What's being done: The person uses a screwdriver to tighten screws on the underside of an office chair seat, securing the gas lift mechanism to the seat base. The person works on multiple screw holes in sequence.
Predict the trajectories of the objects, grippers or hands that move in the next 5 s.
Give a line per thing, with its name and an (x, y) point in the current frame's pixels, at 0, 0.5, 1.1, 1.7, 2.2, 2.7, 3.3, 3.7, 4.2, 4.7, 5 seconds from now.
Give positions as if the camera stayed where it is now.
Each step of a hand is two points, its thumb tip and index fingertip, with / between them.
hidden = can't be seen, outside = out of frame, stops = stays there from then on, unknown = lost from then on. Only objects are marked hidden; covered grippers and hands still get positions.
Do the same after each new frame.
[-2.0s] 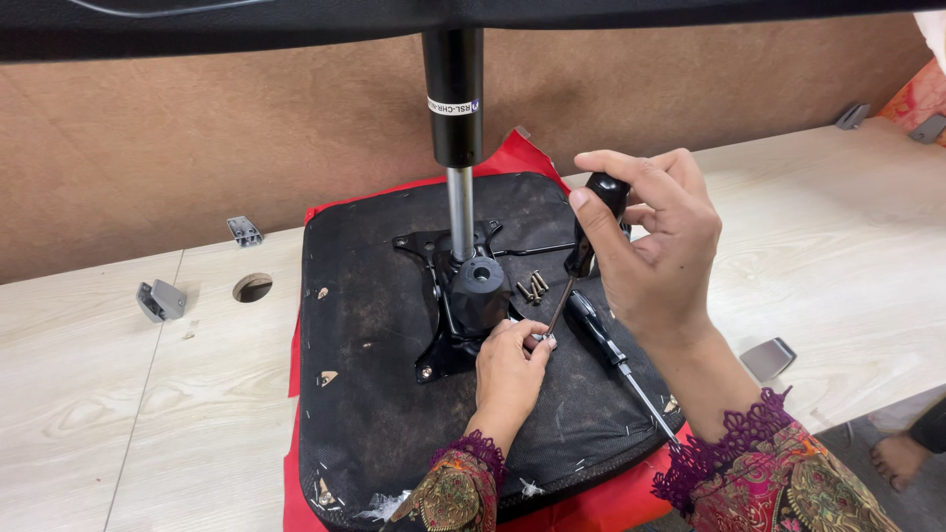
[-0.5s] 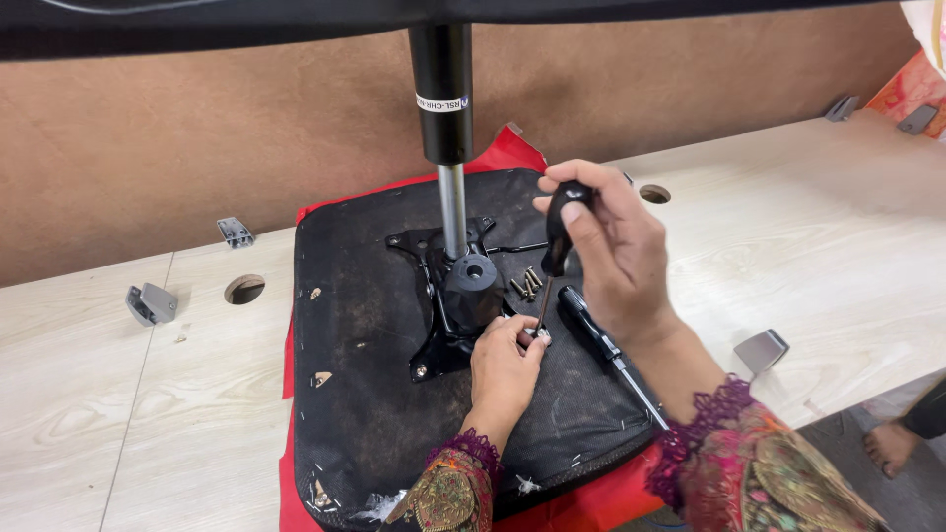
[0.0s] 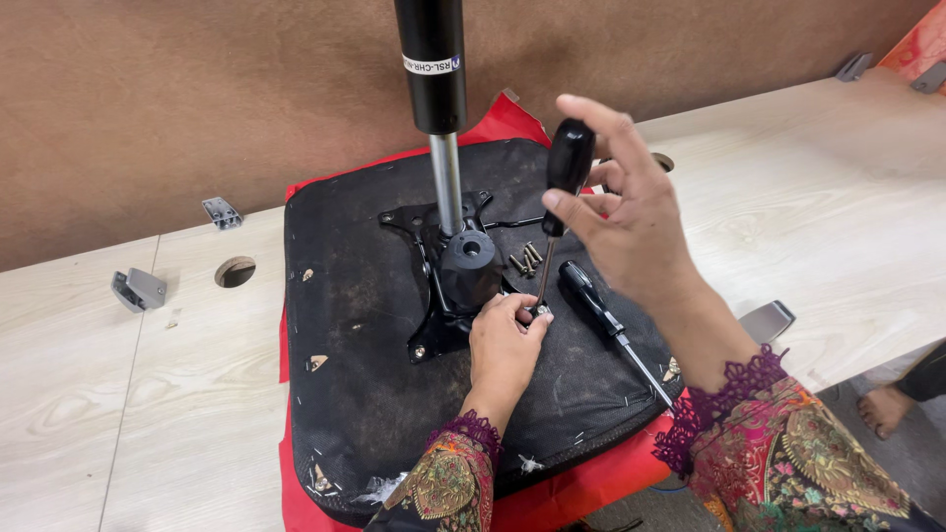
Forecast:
black-handled screwdriver: (559, 204) (594, 190) (579, 199) (553, 205) (561, 209) (560, 214) (567, 217) (568, 210) stops
right hand: (545, 201)/(566, 105) (613, 176)/(647, 71) (585, 182)/(610, 83) (551, 172)/(557, 97) (548, 156)/(559, 102) (565, 165)/(552, 131) (591, 146)/(553, 136) (554, 169)/(553, 111) (603, 164)/(581, 109) (606, 164)/(583, 107) (583, 163)/(568, 107)

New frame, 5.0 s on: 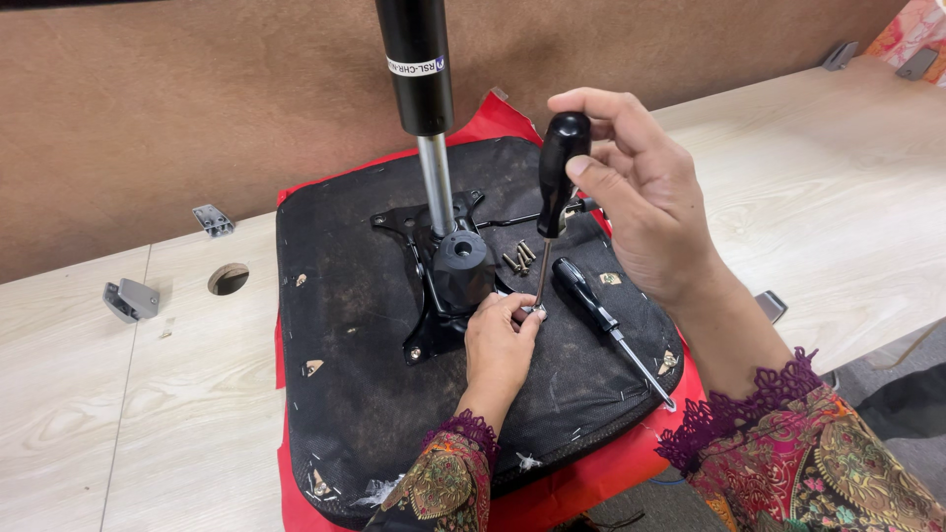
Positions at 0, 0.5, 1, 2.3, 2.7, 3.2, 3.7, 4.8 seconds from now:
black-handled screwdriver: (554, 205) (550, 210) (556, 205) (558, 211) (555, 212) (546, 218) (566, 201) (576, 201)
right hand: (570, 160)/(553, 104) (548, 170)/(544, 119) (545, 175)/(550, 114) (558, 177)/(541, 123) (535, 165)/(546, 113) (552, 182)/(526, 138) (549, 175)/(555, 88) (552, 172)/(600, 92)

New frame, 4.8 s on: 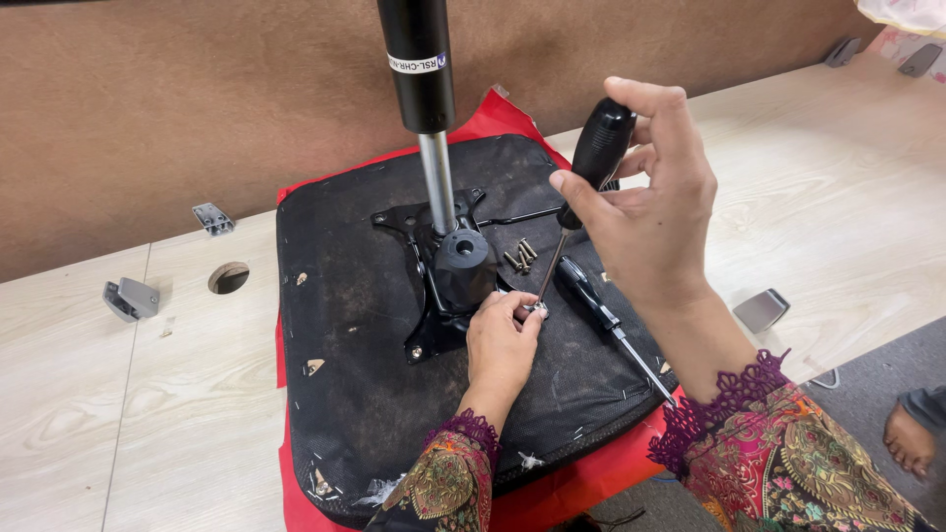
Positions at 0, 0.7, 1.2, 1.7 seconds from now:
right hand: (555, 169)/(605, 88) (564, 182)/(581, 101) (630, 157)/(618, 96) (627, 105)/(584, 122)

